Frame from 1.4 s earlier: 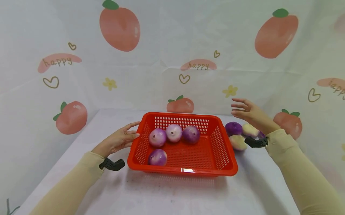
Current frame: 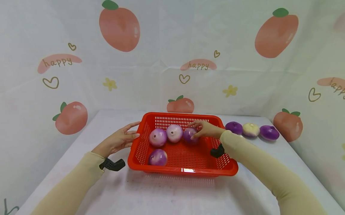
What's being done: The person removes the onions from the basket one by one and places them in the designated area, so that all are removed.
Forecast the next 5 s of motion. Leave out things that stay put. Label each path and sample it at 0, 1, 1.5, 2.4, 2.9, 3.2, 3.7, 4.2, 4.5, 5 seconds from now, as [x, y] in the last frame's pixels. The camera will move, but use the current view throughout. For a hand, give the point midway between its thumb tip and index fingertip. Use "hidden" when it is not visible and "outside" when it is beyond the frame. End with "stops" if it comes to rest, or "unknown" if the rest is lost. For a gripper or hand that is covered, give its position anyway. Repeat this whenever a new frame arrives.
purple and cream onion: [191, 136] [195, 123] [223, 103] [269, 126] [264, 140] [260, 143] [257, 143] stops
right hand: [188, 132] [193, 123] [222, 102] [269, 127] [263, 142] [259, 143] stops

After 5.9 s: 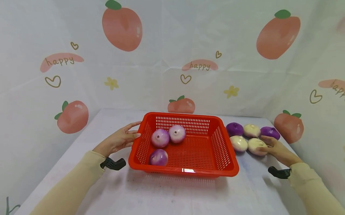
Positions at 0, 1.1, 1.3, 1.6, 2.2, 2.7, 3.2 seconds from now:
right hand: [260, 143] [190, 110] [180, 119] [173, 127] [171, 139] [175, 134] unknown

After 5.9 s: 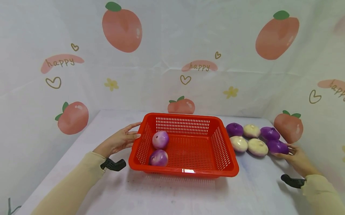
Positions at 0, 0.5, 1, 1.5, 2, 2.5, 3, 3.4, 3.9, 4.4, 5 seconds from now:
purple and white onion: [160, 140] [160, 140] [160, 140] [160, 140] [160, 140] [160, 140] [160, 140] [160, 140] [161, 140] [173, 124] [209, 105]

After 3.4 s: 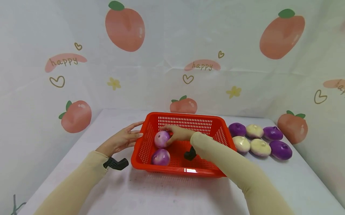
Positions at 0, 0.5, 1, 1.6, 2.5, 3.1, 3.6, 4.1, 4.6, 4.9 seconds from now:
purple and white onion: [162, 140] [163, 140] [176, 124] [212, 105] [262, 137] [250, 162] stops
right hand: [159, 138] [159, 140] [172, 125] [210, 101] [265, 137] [249, 162] [249, 164] [248, 164] [249, 162] [253, 153]

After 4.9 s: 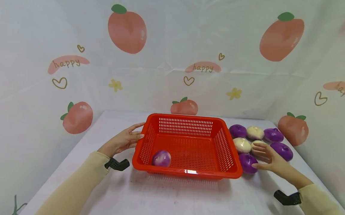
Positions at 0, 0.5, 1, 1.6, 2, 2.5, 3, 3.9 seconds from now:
purple and cream onion: [162, 159] [162, 159] [162, 159] [161, 159] [165, 153] [184, 133] [218, 123] [279, 157]
right hand: [254, 154] [227, 121] [169, 144] [156, 163] [161, 158] [181, 135] [216, 125] [282, 159]

